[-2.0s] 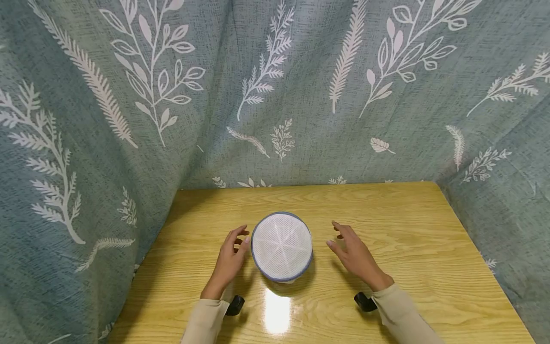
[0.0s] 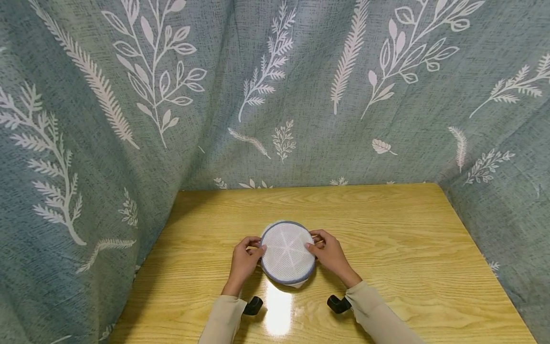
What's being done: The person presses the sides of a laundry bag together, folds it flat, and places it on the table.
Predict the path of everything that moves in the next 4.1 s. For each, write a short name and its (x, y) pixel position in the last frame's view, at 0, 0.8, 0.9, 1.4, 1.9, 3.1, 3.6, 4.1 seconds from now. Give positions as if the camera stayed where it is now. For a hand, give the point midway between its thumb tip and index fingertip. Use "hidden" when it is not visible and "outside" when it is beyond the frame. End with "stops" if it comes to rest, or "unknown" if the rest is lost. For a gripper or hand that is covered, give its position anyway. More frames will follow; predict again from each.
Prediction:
left hand: (258, 242) (258, 245) (258, 244) (278, 267) stops
right hand: (299, 238) (299, 241) (300, 240) (298, 243) (284, 266) stops

